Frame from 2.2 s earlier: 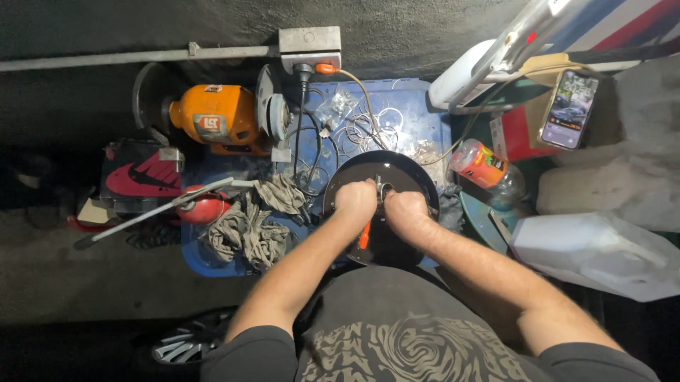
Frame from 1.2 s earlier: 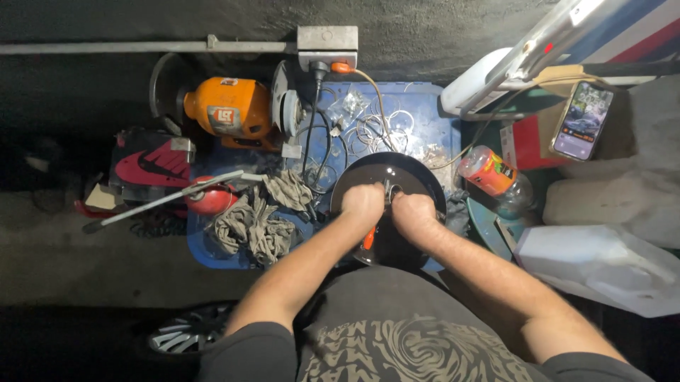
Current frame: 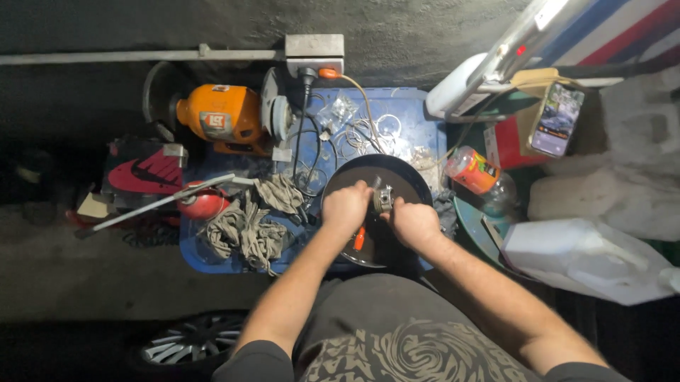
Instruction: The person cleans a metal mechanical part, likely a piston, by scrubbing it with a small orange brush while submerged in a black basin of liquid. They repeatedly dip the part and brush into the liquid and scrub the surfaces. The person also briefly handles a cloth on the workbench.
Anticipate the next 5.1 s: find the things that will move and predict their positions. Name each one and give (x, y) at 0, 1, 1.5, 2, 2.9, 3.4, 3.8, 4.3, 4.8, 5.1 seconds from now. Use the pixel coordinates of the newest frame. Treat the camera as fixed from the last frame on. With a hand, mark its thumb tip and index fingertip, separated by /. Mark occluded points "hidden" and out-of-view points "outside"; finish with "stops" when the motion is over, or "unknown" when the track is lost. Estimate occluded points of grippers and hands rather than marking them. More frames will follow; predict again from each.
metal piston with connecting rod: (386, 201) (441, 185) (482, 191) (488, 191) (456, 210) (394, 225) (365, 229) (371, 216) (354, 208) (355, 210)
small grey-handled scrubbing brush: (374, 187) (433, 162) (472, 167) (476, 177) (443, 199) (383, 208) (339, 207) (349, 210) (339, 200) (340, 199)
left hand: (370, 192)/(362, 195) (432, 166)/(426, 166) (474, 165)/(457, 171) (474, 176)/(459, 176) (441, 195)/(428, 195) (387, 204)/(373, 201) (340, 199)/(330, 198) (344, 216)/(335, 217) (333, 204)/(326, 204) (333, 204)/(327, 201)
right hand: (388, 216)/(403, 209) (442, 210)/(463, 201) (486, 217)/(495, 193) (491, 218)/(503, 198) (458, 241)/(470, 214) (393, 253)/(411, 224) (361, 255)/(385, 233) (366, 230)/(384, 229) (351, 224)/(369, 221) (352, 224)/(370, 223)

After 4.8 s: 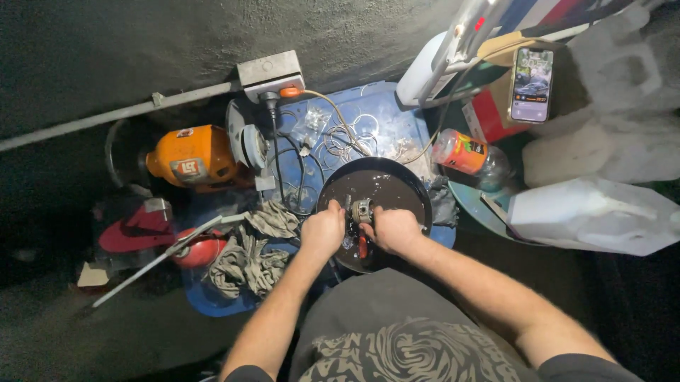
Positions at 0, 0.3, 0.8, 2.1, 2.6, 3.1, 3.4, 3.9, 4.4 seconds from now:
metal piston with connecting rod: (364, 211) (366, 213) (381, 209) (377, 223) (381, 231) stops
small grey-handled scrubbing brush: (347, 207) (349, 206) hidden (360, 215) (361, 219) (361, 222) (362, 220) hidden hidden
left hand: (343, 212)/(336, 214) (342, 212)/(336, 211) (344, 208)/(342, 197) (362, 215)/(355, 214) (370, 224)/(360, 219) (366, 223)/(357, 219) (361, 215)/(351, 213) (375, 226)/(368, 225) (374, 223)/(366, 222)
right hand: (365, 228)/(383, 221) (366, 228)/(384, 222) (376, 225)/(397, 220) (373, 243)/(396, 223) (379, 249)/(398, 227) stops

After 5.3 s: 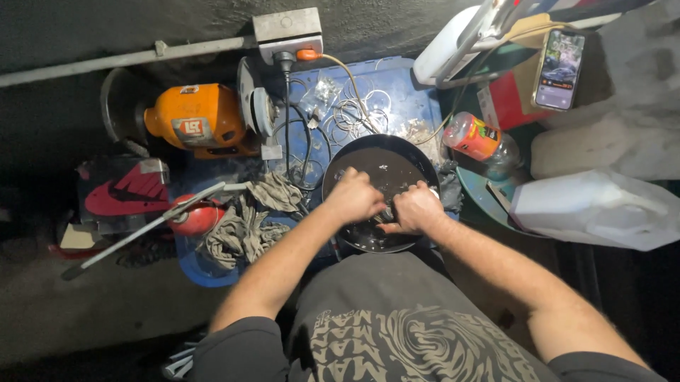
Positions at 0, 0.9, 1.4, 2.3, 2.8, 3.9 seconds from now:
metal piston with connecting rod: (388, 213) (386, 208) (452, 172) (514, 147) (534, 136) (507, 125)
small grey-handled scrubbing brush: hidden (371, 189) (428, 154) (498, 106) (524, 94) (489, 87)
left hand: (383, 203)/(372, 202) (375, 186)/(363, 188) (448, 180)/(423, 162) (515, 132)/(509, 101) (540, 122)/(534, 90) (503, 106)/(497, 84)
right hand: (384, 231)/(405, 205) (386, 228)/(411, 205) (455, 200)/(481, 185) (512, 166)/(508, 172) (531, 159)/(523, 167) (506, 143)/(499, 151)

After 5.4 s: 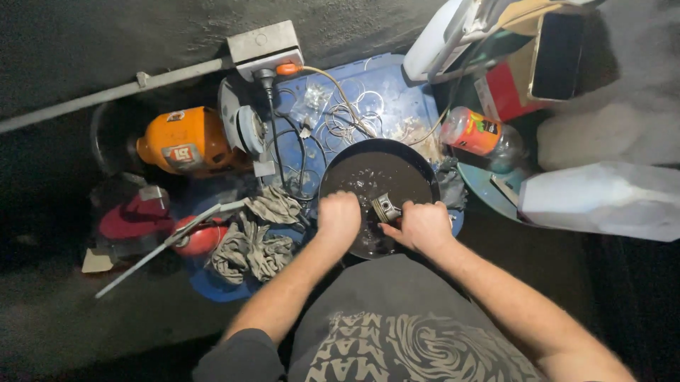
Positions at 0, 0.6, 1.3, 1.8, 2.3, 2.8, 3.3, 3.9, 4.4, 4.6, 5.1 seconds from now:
metal piston with connecting rod: (389, 209) (378, 218) (380, 219) (379, 220) (382, 223) (381, 222) (378, 221) (379, 221) (378, 222) stops
small grey-handled scrubbing brush: hidden (366, 203) (335, 180) (334, 178) (341, 183) (335, 181) (368, 203) (367, 206) (365, 204) (372, 209) (370, 211)
left hand: (351, 206)/(348, 211) (370, 203)/(362, 204) (378, 209)/(366, 210) (376, 206)/(365, 206) (379, 210)/(368, 210) (376, 206)/(366, 207) (368, 196)/(358, 197) (369, 205)/(363, 207) (354, 202)/(350, 208) (359, 213)/(357, 218) (360, 217)/(357, 222)
right hand: (382, 229)/(411, 218) (375, 236)/(401, 220) (374, 237)/(400, 220) (375, 238)/(400, 220) (374, 238)/(398, 220) (375, 239)/(401, 223) (375, 239)/(401, 223) (374, 239)/(403, 225) (375, 243)/(401, 221) (376, 243)/(402, 221) (372, 242)/(398, 229)

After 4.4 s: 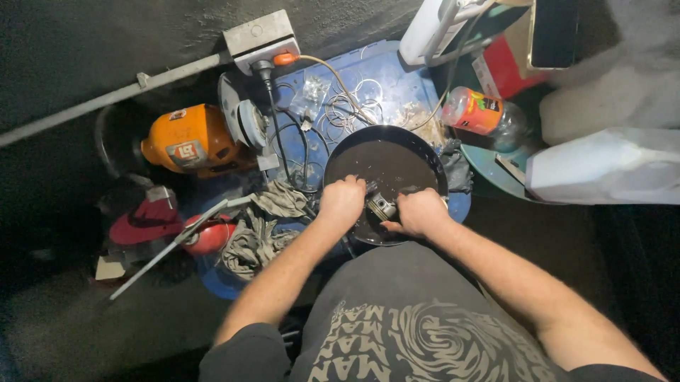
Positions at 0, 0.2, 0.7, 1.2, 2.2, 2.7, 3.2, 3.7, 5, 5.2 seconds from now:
metal piston with connecting rod: (385, 207) (387, 210) (382, 213) (378, 213) (403, 213) (397, 214) (403, 217) (397, 213) stops
small grey-handled scrubbing brush: (370, 189) (377, 195) (376, 197) (371, 199) (381, 199) (371, 195) (385, 200) (379, 191) (363, 159) (366, 153)
left hand: (359, 188)/(356, 194) (365, 199)/(363, 205) (366, 203)/(363, 209) (363, 205)/(358, 212) (379, 206)/(370, 204) (371, 194)/(362, 191) (384, 198)/(376, 197) (382, 184)/(376, 187) (391, 183)/(383, 188) (390, 182)/(381, 185)
right hand: (383, 227)/(407, 204) (383, 227)/(408, 205) (380, 228)/(405, 213) (382, 228)/(401, 215) (424, 227)/(428, 215) (408, 229)/(411, 223) (400, 227)/(401, 219) stops

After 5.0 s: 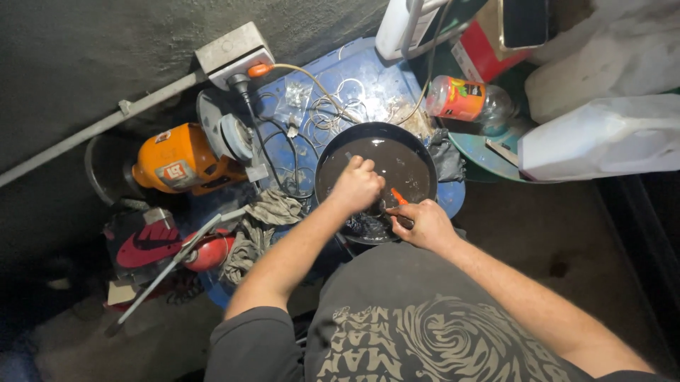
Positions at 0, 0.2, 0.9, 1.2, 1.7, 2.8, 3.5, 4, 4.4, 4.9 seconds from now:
metal piston with connecting rod: (390, 213) (388, 212) (387, 210) (386, 209) (382, 202) (385, 179) stops
small grey-handled scrubbing brush: (351, 159) (353, 152) (366, 192) (360, 197) (361, 196) (371, 182) hidden hidden hidden hidden
left hand: (380, 180)/(374, 185) (379, 179)/(372, 183) (373, 181)/(365, 180) (358, 198)/(350, 199) (360, 203)/(353, 206) (366, 184)/(361, 192) (366, 177)/(362, 184) (367, 182)/(363, 187) stops
right hand: (392, 222)/(389, 215) (392, 222)/(389, 214) (392, 222)/(390, 214) (392, 220)/(395, 217) (386, 214)/(398, 216) (386, 191)/(391, 186) stops

